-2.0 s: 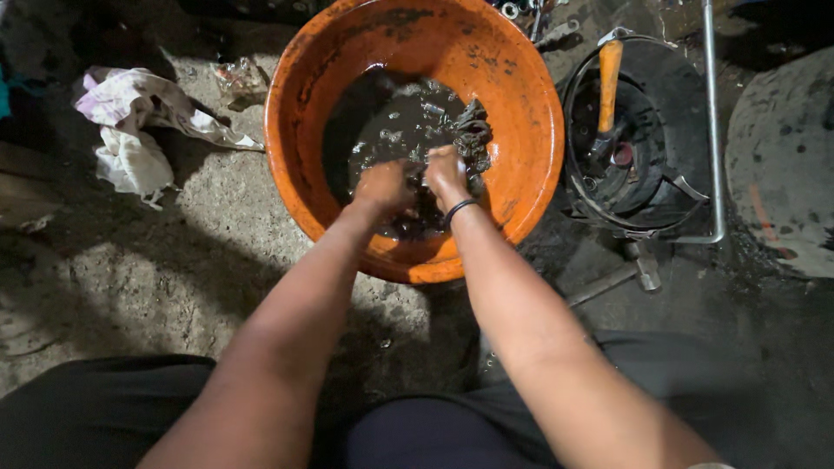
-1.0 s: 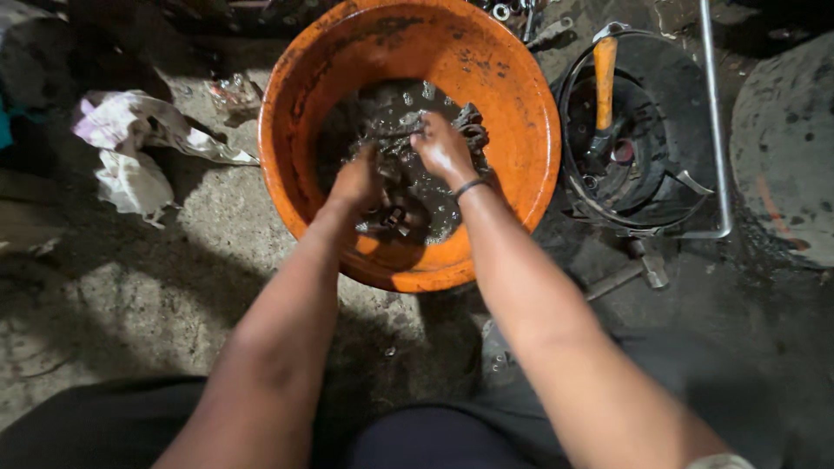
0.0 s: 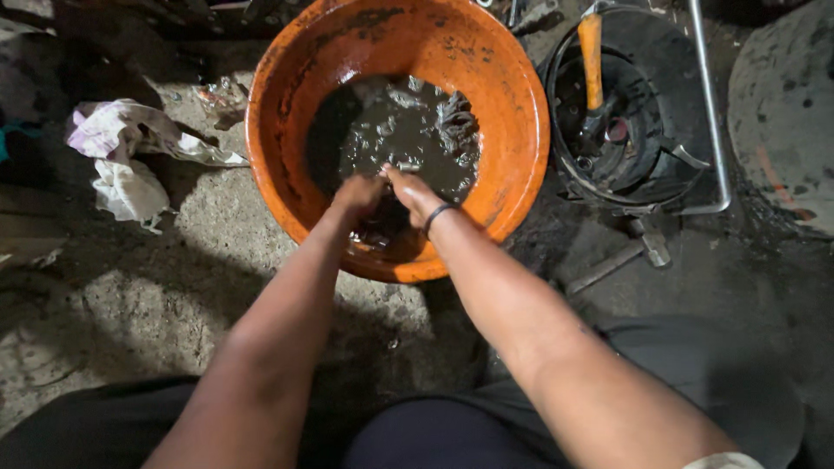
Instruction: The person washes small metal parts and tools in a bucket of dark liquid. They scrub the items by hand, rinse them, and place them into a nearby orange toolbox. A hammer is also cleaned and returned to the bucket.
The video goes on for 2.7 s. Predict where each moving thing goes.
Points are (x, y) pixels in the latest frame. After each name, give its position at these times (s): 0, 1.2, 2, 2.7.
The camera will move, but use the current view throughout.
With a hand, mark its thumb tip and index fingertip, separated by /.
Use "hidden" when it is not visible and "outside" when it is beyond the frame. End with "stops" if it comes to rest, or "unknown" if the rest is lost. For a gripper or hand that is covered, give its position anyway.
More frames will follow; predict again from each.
handful of large metal sockets: (382, 215) (414, 150) (407, 129) (401, 146)
left hand: (386, 174)/(382, 183) (391, 111)/(399, 107) (395, 71)/(406, 97) (402, 88)/(409, 103)
right hand: (387, 165)/(385, 174) (433, 123)/(410, 127) (421, 97)/(403, 104) (399, 120)/(393, 118)

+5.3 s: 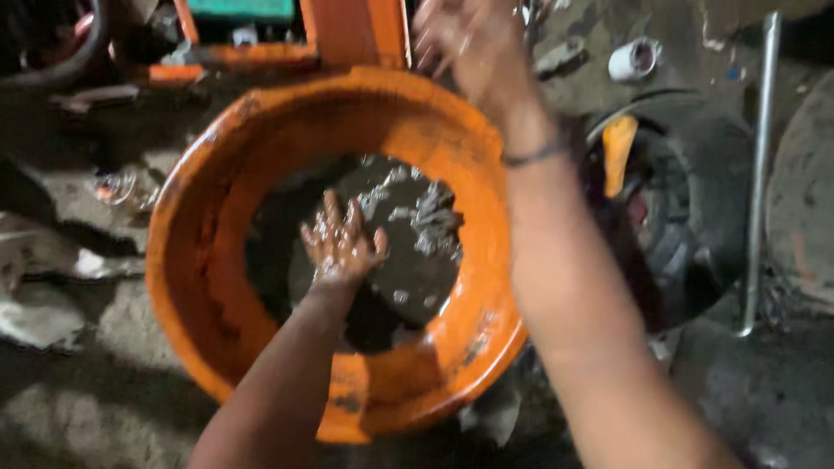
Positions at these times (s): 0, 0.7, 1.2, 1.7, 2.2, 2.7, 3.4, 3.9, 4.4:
handful of slim metal sockets: hidden hidden hidden hidden (363, 327) (366, 317) (374, 314) (380, 314) (384, 309)
dark wet scrubbing rag: (437, 219) (424, 248) (301, 332) stops
left hand: (382, 234)/(354, 198) (355, 297)/(329, 258) (357, 324)/(344, 264) (369, 326)/(351, 297) (365, 316)/(358, 295) (355, 272)/(367, 281) (369, 280)/(355, 282) (370, 255)/(365, 267) (371, 274)/(368, 273)
right hand: (413, 74)/(410, 79) (425, 211)/(438, 200) (403, 239)/(398, 213) (392, 284)/(414, 268) (374, 292)/(389, 285) (368, 280)/(360, 292) (381, 273)/(380, 277) (367, 275)/(353, 292) (386, 274)/(364, 281)

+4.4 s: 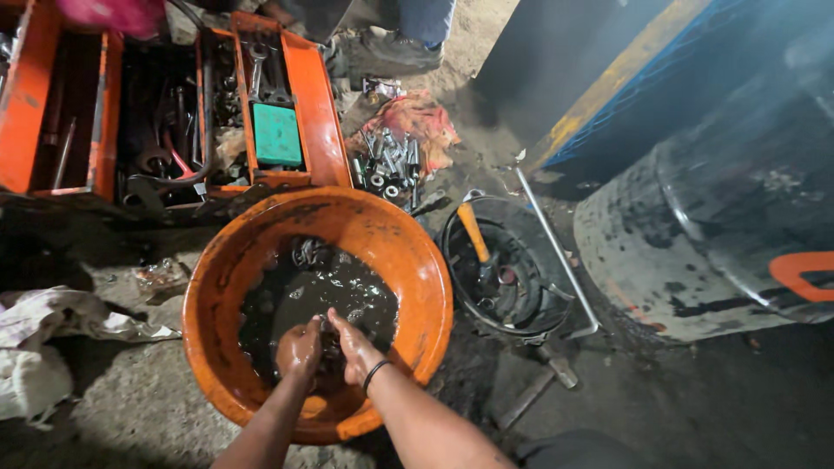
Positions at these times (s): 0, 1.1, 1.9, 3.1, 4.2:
handful of slim metal sockets: (330, 352) (345, 334) (345, 335) hidden (345, 311)
left hand: (319, 318)/(313, 331) (341, 303)/(337, 304) (342, 298)/(328, 297) (356, 300)/(344, 295) (310, 259)/(318, 269)
right hand: (331, 309)/(312, 329) (343, 303)/(325, 312) (346, 298)/(323, 306) (344, 304)/(318, 311) (353, 289)/(345, 285)

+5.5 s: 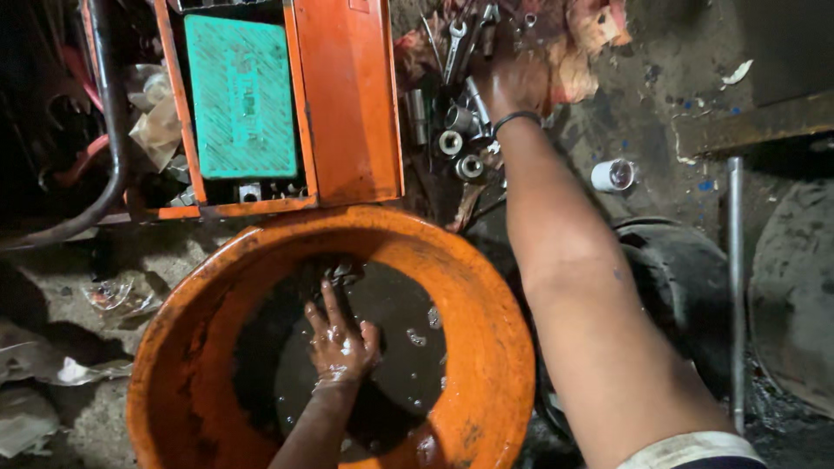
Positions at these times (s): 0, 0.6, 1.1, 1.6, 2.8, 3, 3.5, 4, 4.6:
handful of slim metal sockets: (480, 94) (472, 71) hidden hidden hidden hidden hidden hidden hidden
handful of small metal bits: hidden hidden hidden hidden (307, 447) (312, 445) outside (309, 452) (321, 431)
left hand: (365, 325)/(322, 284) (358, 321)/(321, 283) (364, 326)/(318, 282) (321, 424)/(308, 375) (300, 449)/(304, 434) (305, 440)/(309, 425) outside/(294, 468) (269, 455)/(275, 447) (305, 415)/(314, 400)
right hand: (477, 57)/(498, 28) (494, 55)/(504, 37) (342, 293)/(346, 273) (339, 405)/(363, 354) (298, 414)/(318, 396) (301, 407)/(306, 404) (297, 431)/(292, 449) (289, 428)/(290, 443) (322, 405)/(311, 409)

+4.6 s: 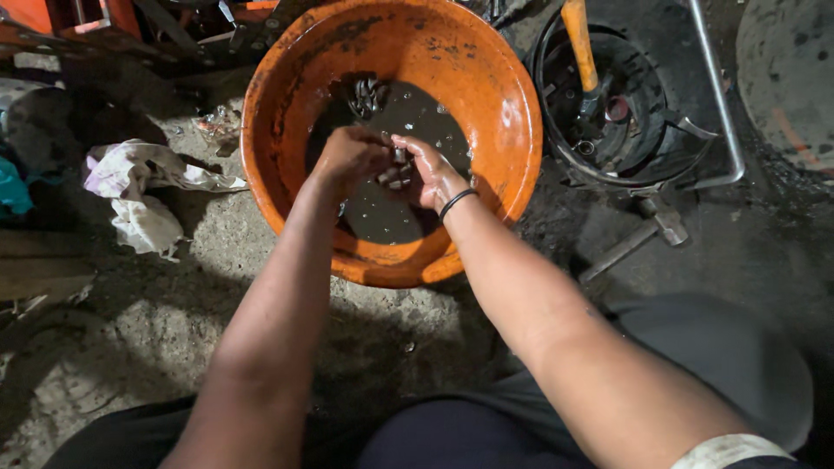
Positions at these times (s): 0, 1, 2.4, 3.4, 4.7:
yellow-handled hammer: (584, 60) (584, 60) (584, 60) (584, 60) (599, 45)
handful of small metal bits: (396, 168) (441, 31) hidden hidden hidden
left hand: (382, 152)/(386, 145) (390, 105)/(355, 81) (413, 140)/(369, 78) (383, 185)/(381, 176) (421, 192)/(396, 152)
right hand: (395, 135)/(386, 148) (451, 24)/(439, 11) (388, 2)/outside (398, 164)/(396, 161) (596, 46)/(604, 39)

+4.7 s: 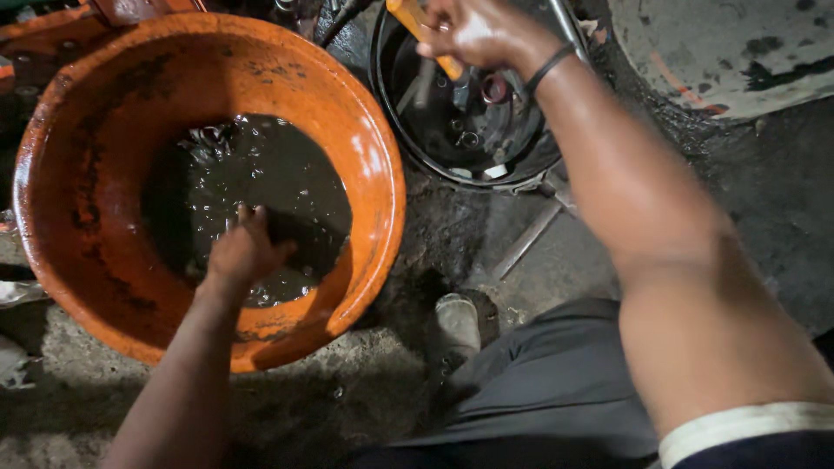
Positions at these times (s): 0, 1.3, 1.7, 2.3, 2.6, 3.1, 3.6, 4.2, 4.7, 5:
yellow-handled hammer: (434, 44) (468, 49) (329, 120) (194, 238) (209, 224) (203, 209) (182, 215) stops
metal-handled sledge hammer: (536, 228) (536, 228) (536, 228) (536, 228) (548, 239) (552, 250) (234, 149) (254, 192) (302, 209) (302, 209)
left hand: (295, 243)/(257, 205) (300, 271)/(270, 237) (326, 200)/(283, 161) (247, 233)/(242, 219) (234, 220)/(224, 218) (245, 234)/(229, 225) (243, 261)/(224, 240) (256, 235)/(202, 213) (288, 256)/(247, 209) (284, 251)/(261, 216)
right hand: (419, 57)/(428, 46) (449, 26)/(463, 22) (268, 99)/(280, 86) (510, 231)/(538, 234) (529, 243)/(546, 256) (549, 274)/(561, 279) (264, 136)/(275, 134) (279, 194)/(279, 184) (283, 110)/(301, 102) (453, 108)/(474, 101)

